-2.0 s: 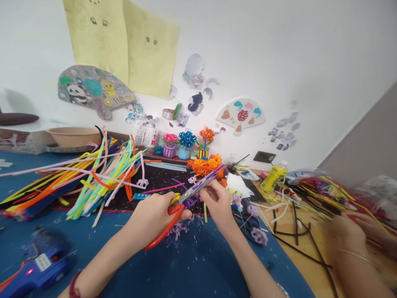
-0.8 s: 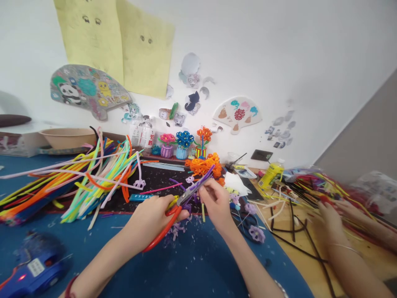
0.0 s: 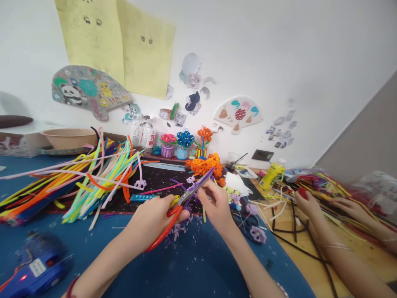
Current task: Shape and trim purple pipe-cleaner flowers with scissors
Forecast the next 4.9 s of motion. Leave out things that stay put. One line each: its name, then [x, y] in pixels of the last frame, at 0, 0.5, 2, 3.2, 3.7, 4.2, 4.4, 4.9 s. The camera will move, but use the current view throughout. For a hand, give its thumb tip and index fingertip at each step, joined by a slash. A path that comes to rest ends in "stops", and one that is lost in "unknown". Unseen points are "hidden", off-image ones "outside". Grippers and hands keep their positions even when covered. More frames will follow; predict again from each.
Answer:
right hand: [199, 190]/[197, 196] [199, 189]/[197, 197] [202, 190]/[200, 196] [198, 186]/[195, 193] [199, 190]/[193, 197] [200, 193]/[203, 198] [201, 194]/[206, 202] [200, 197]/[204, 203]

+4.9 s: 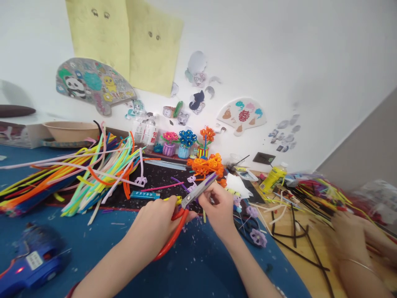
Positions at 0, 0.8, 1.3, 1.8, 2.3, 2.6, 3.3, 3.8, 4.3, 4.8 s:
red and yellow handled scissors: [185, 203] [177, 198] [176, 197] [176, 197] [175, 194] [174, 188] [179, 193] [183, 195] [154, 183] [169, 187]
purple pipe-cleaner flower with stem: [196, 201] [205, 212] [201, 195] [201, 195] [203, 193] [210, 205] [190, 222] [196, 222] [181, 200] [178, 205]
left hand: [189, 210]/[174, 216] [182, 204]/[167, 210] [182, 206]/[167, 212] [183, 207]/[164, 213] [180, 202]/[162, 212] [182, 196]/[168, 204] [196, 212]/[185, 212] [202, 218]/[192, 212] [183, 192]/[168, 190] [183, 199]/[172, 195]
right hand: [202, 196]/[206, 203] [205, 185]/[206, 185] [203, 186]/[201, 186] [203, 186]/[200, 186] [205, 184]/[202, 185] [207, 182]/[204, 182] [198, 187]/[193, 188] [200, 186]/[197, 189] [178, 210]/[171, 193] [182, 203]/[172, 199]

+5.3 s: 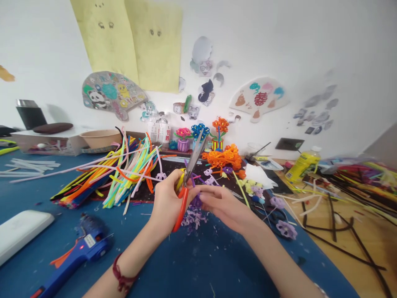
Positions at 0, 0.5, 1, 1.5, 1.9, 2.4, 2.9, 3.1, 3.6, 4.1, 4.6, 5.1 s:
red and yellow handled scissors: [185, 180] [186, 182] [182, 182] [188, 180] [180, 175] [180, 172] [195, 186] stops
purple pipe-cleaner flower with stem: [195, 199] [197, 197] [201, 190] [198, 202] [195, 201] [198, 194] [217, 176] [217, 177] [216, 178] [211, 179] stops
left hand: [198, 191]/[189, 189] [199, 192]/[190, 188] [198, 191]/[188, 186] [206, 196]/[193, 190] [204, 189]/[191, 187] [195, 177]/[185, 187] [201, 195]/[191, 193] [201, 197]/[191, 197] [204, 197]/[191, 202] [199, 197]/[188, 199] stops
right hand: [199, 197]/[192, 191] [198, 198]/[194, 184] [197, 198]/[195, 183] [198, 212]/[194, 180] [198, 213]/[193, 182] [198, 203]/[197, 189] [211, 182]/[218, 171] [210, 183]/[217, 171] [209, 184]/[217, 172] [212, 184]/[214, 178] [209, 187]/[212, 180] [212, 182]/[213, 173]

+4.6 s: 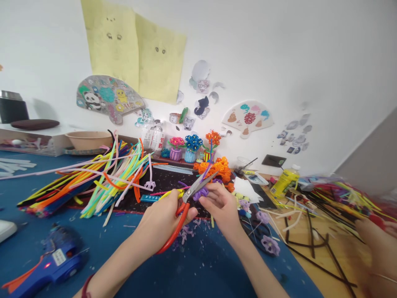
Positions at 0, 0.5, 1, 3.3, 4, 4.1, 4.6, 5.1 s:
red and yellow handled scissors: [185, 198] [187, 199] [187, 199] [183, 193] [187, 199] [187, 199] [188, 201] [190, 207]
purple pipe-cleaner flower with stem: [201, 192] [203, 191] [204, 190] [197, 194] [206, 189] [206, 189] [206, 189] [211, 197]
left hand: [189, 209]/[179, 210] [189, 210]/[178, 212] [190, 210]/[179, 214] [188, 199]/[179, 206] [193, 209]/[178, 215] [193, 210]/[178, 216] [194, 211]/[179, 218] [192, 218]/[178, 223]
right hand: [199, 199]/[203, 193] [203, 195]/[205, 185] [202, 196]/[204, 187] [196, 201]/[196, 191] [205, 192]/[207, 181] [204, 192]/[207, 182] [208, 191]/[208, 184] [215, 190]/[217, 191]

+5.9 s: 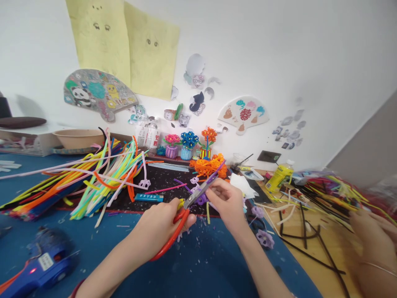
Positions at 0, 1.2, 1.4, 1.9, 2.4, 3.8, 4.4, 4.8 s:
right hand: [206, 190]/[206, 192] [202, 194]/[201, 195] [202, 194]/[201, 195] [201, 194]/[201, 196] [205, 190]/[205, 193] [202, 191]/[200, 197] [203, 191]/[201, 196] [198, 194]/[196, 200]

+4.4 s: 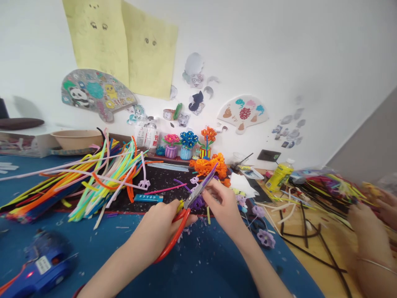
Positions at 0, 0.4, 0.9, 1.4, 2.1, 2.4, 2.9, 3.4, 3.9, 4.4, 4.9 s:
red and yellow handled scissors: [187, 204] [186, 203] [186, 204] [186, 202] [185, 202] [185, 202] [185, 200] [183, 198] [179, 190] [174, 187] [181, 195]
purple pipe-cleaner flower with stem: [197, 202] [195, 203] [194, 203] [194, 204] [193, 203] [193, 204] [193, 203] [192, 202] [196, 200] [193, 211] [189, 211]
left hand: [190, 214]/[177, 222] [188, 214]/[179, 219] [189, 214]/[176, 221] [188, 212]/[176, 217] [188, 214]/[175, 217] [190, 214]/[173, 219] [188, 211]/[176, 219] [186, 207]/[175, 215] [179, 196]/[170, 194] [184, 196]/[176, 201] [194, 208]/[184, 206]
right hand: [203, 191]/[201, 196] [198, 195]/[196, 201] [201, 194]/[198, 199] [198, 196]/[195, 201] [198, 195]/[195, 200] [199, 194]/[196, 200] [198, 195]/[195, 200] [198, 195]/[196, 200] [202, 189]/[203, 193] [196, 197]/[199, 201] [191, 201]/[193, 206]

